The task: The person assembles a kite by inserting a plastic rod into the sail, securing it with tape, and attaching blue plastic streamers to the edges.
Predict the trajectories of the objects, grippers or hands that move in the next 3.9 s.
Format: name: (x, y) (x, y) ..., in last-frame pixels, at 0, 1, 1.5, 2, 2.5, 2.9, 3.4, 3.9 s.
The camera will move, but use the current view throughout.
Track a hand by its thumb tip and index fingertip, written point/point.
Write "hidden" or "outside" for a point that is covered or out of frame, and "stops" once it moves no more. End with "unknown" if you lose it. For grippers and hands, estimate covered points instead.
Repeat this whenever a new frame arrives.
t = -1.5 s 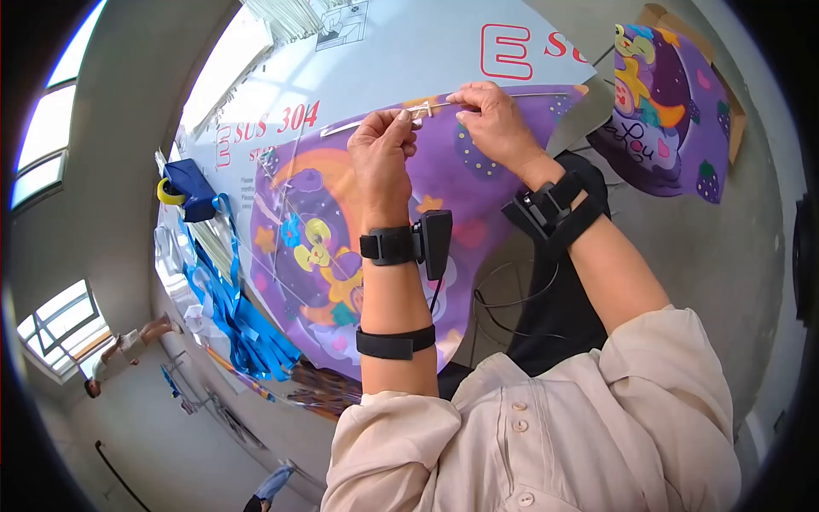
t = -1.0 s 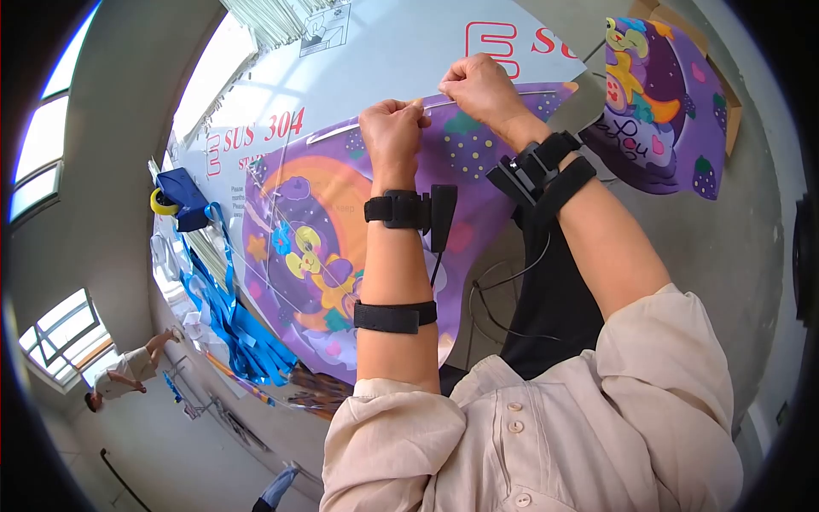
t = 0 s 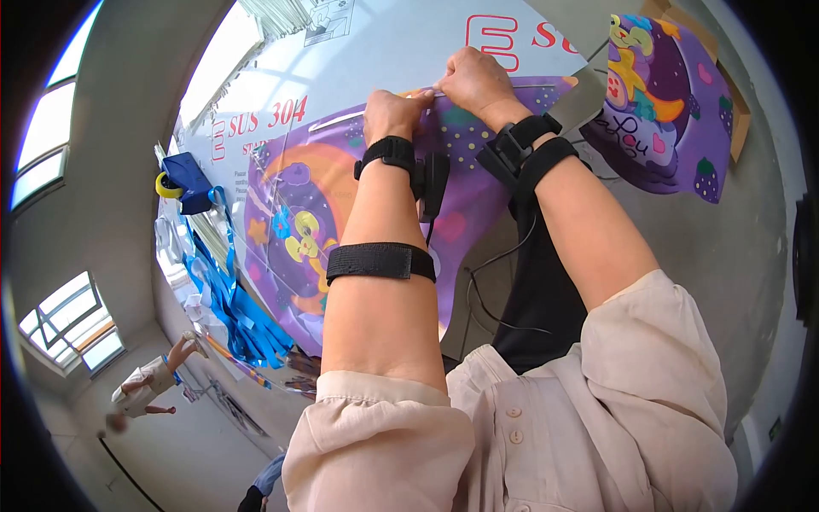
purple cartoon kite sail: (358, 211) (354, 231) (389, 196) (371, 164) (346, 168) (352, 172) (319, 197) (310, 213)
thin white plastic rod: (435, 95) (408, 99) (434, 30) outside hidden hidden hidden hidden
thin white plastic rod: hidden hidden hidden hidden (224, 286) (224, 286) (224, 302) (225, 314)
long thin white rod: hidden (277, 184) (277, 184) (258, 180) (243, 177) (234, 175) (219, 236) (226, 304)
left hand: (429, 99)/(419, 107) (327, 270)/(322, 275) (285, 267)/(275, 263) (257, 219)/(254, 214) (264, 135)/(251, 117) (287, 98)/(293, 89) (228, 234)/(228, 229) (208, 274)/(207, 273)
right hand: (444, 82)/(452, 75) (444, 100)/(445, 80) (473, 24)/(479, 17) outside (340, 148)/(327, 133) (348, 178)/(331, 162) (326, 202)/(306, 187) (256, 262)/(245, 252)

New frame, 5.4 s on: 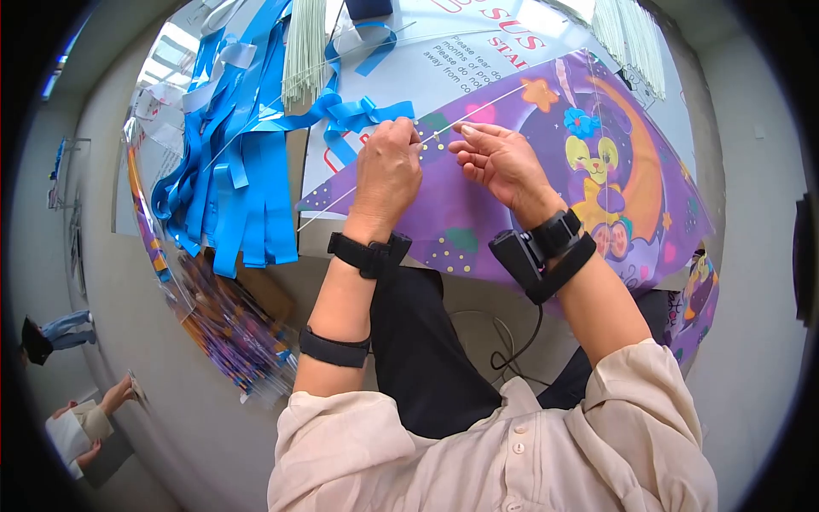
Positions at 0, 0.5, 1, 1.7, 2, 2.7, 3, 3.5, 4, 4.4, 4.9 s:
left hand: (412, 142)/(409, 141) (392, 158)/(388, 159) (394, 147)/(390, 148) stops
right hand: (464, 129)/(460, 131) (443, 124)/(445, 132) (444, 125)/(450, 129) (436, 127)/(444, 130) (438, 126)/(446, 129) (438, 128)/(446, 132) (439, 128)/(444, 132) (438, 127)/(445, 131) (437, 127)/(444, 131) (440, 125)/(446, 126) (436, 142)/(448, 111)

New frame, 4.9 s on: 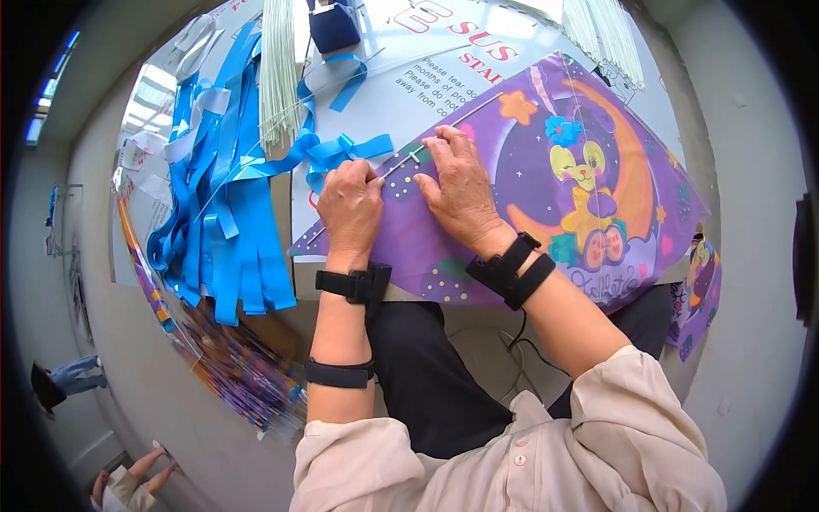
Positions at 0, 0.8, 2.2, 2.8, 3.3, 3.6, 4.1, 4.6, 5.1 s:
short piece of clear tape: hidden hidden (326, 9) (323, 12) (338, 41) (391, 92) (404, 155) stops
left hand: (377, 179)/(369, 181) (301, 11)/(300, 17) (320, 12)/(319, 16) (320, 15)/(322, 20) (339, 27)/(338, 35) (393, 86)/(383, 95) (408, 152)/(400, 158) (401, 157)/(394, 160) (404, 162)/(370, 167)
right hand: (418, 174)/(426, 141) (399, 222)/(404, 161) unknown

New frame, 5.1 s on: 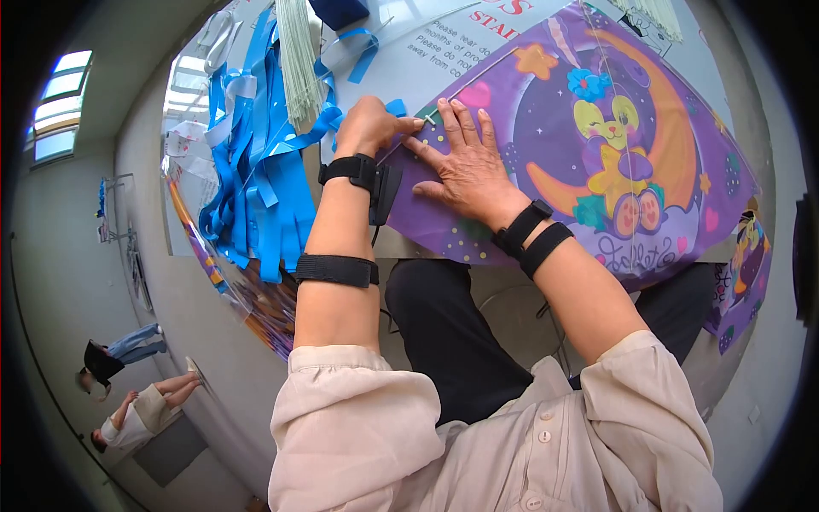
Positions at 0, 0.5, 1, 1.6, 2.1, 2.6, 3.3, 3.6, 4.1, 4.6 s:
thin white plastic rod: (416, 18) (416, 18) (416, 18) (416, 18) (416, 18) (416, 18) (376, 55) (368, 54) (403, 130) (389, 105)
blue plastic streamer: (335, 44) (335, 44) (335, 44) (335, 44) (335, 44) (335, 44) (335, 44) (335, 44) (343, 32) (336, 9)
short piece of clear tape: (421, 123) (414, 131) (408, 134) hidden hidden hidden hidden hidden hidden hidden
left hand: (421, 126)/(389, 133) (413, 139)/(383, 137) (405, 144)/(382, 140) outside outside outside outside outside outside outside/(320, 4)
right hand: (417, 184)/(407, 138) (425, 199)/(409, 147) (412, 181)/(408, 130) (408, 188)/(405, 127) (410, 188)/(407, 126) (419, 155)/(410, 113) (380, 41)/(381, 46) (373, 51)/(375, 57) (415, 140)/(406, 130) (400, 104)/(392, 102)

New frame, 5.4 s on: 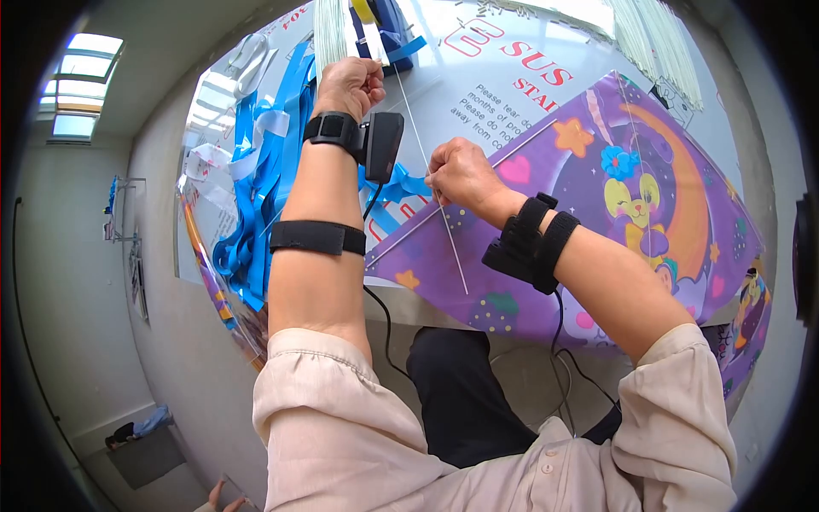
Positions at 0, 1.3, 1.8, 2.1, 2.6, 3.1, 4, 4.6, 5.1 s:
thin white plastic rod: (431, 179) (422, 175) (415, 186) (409, 172) (408, 166) (417, 153) (418, 139) (408, 165) (406, 166)
blue plastic streamer: (390, 58) (352, 85) stops
long strip of clear tape: (375, 45) (392, 142) (383, 142) (381, 144) (388, 150) (380, 129) (379, 140) (368, 135) (376, 144)
left hand: (381, 64)/(378, 67) (418, 241)/(419, 245) (404, 257)/(408, 261) (393, 257)/(396, 260) (409, 259)/(410, 263) (403, 261)/(406, 266) (401, 261)/(403, 267) (389, 263)/(394, 270) (404, 284)/(406, 293)
right hand: (431, 178)/(434, 186) (418, 168)/(418, 174) (413, 185)/(416, 193) (405, 159)/(406, 167) (403, 159)/(404, 166) (413, 139)/(411, 149) (413, 128)/(415, 138) (406, 163)/(407, 173) (401, 163)/(402, 173)

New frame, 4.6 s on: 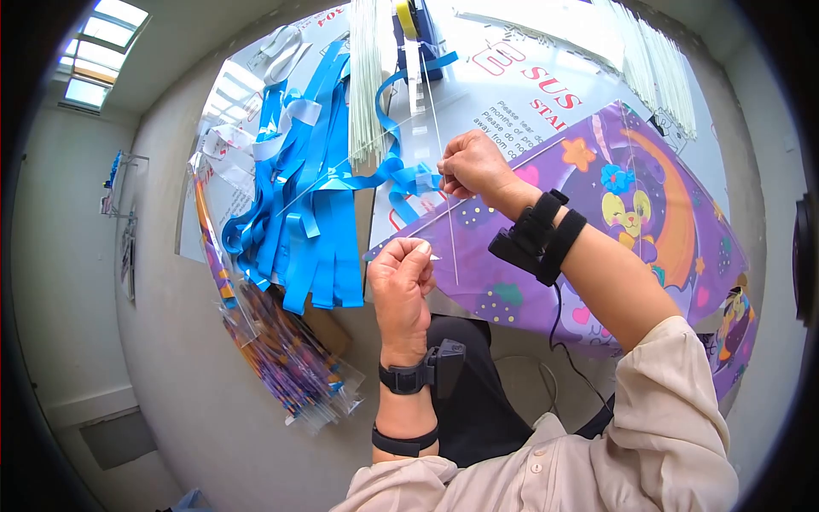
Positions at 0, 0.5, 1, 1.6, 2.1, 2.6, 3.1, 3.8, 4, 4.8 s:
thin white plastic rod: (443, 164) (441, 164) (440, 173) (475, 163) (482, 76) hidden hidden (460, 118) (460, 118) hidden
long strip of clear tape: (418, 132) (423, 140) (428, 165) (423, 141) (420, 138) (421, 146) (423, 160) (427, 193) (451, 194) (469, 196)
left hand: (424, 244)/(427, 251) (434, 264)/(436, 272) (438, 273)/(441, 278) (438, 274)/(438, 281) (429, 276)/(429, 282) (427, 276)/(426, 284) (429, 283)/(428, 290) (391, 302)/(390, 304) (378, 293)/(377, 291) (374, 250)/(370, 252)
right hand: (440, 163)/(439, 171) (435, 162)/(436, 171) (433, 160)/(435, 169) (470, 147)/(471, 156) (465, 54)/(473, 58) (414, 44)/(414, 49) (414, 45)/(415, 50) (443, 34)/(451, 37) (548, 52)/(547, 56) (593, 112)/(589, 114)

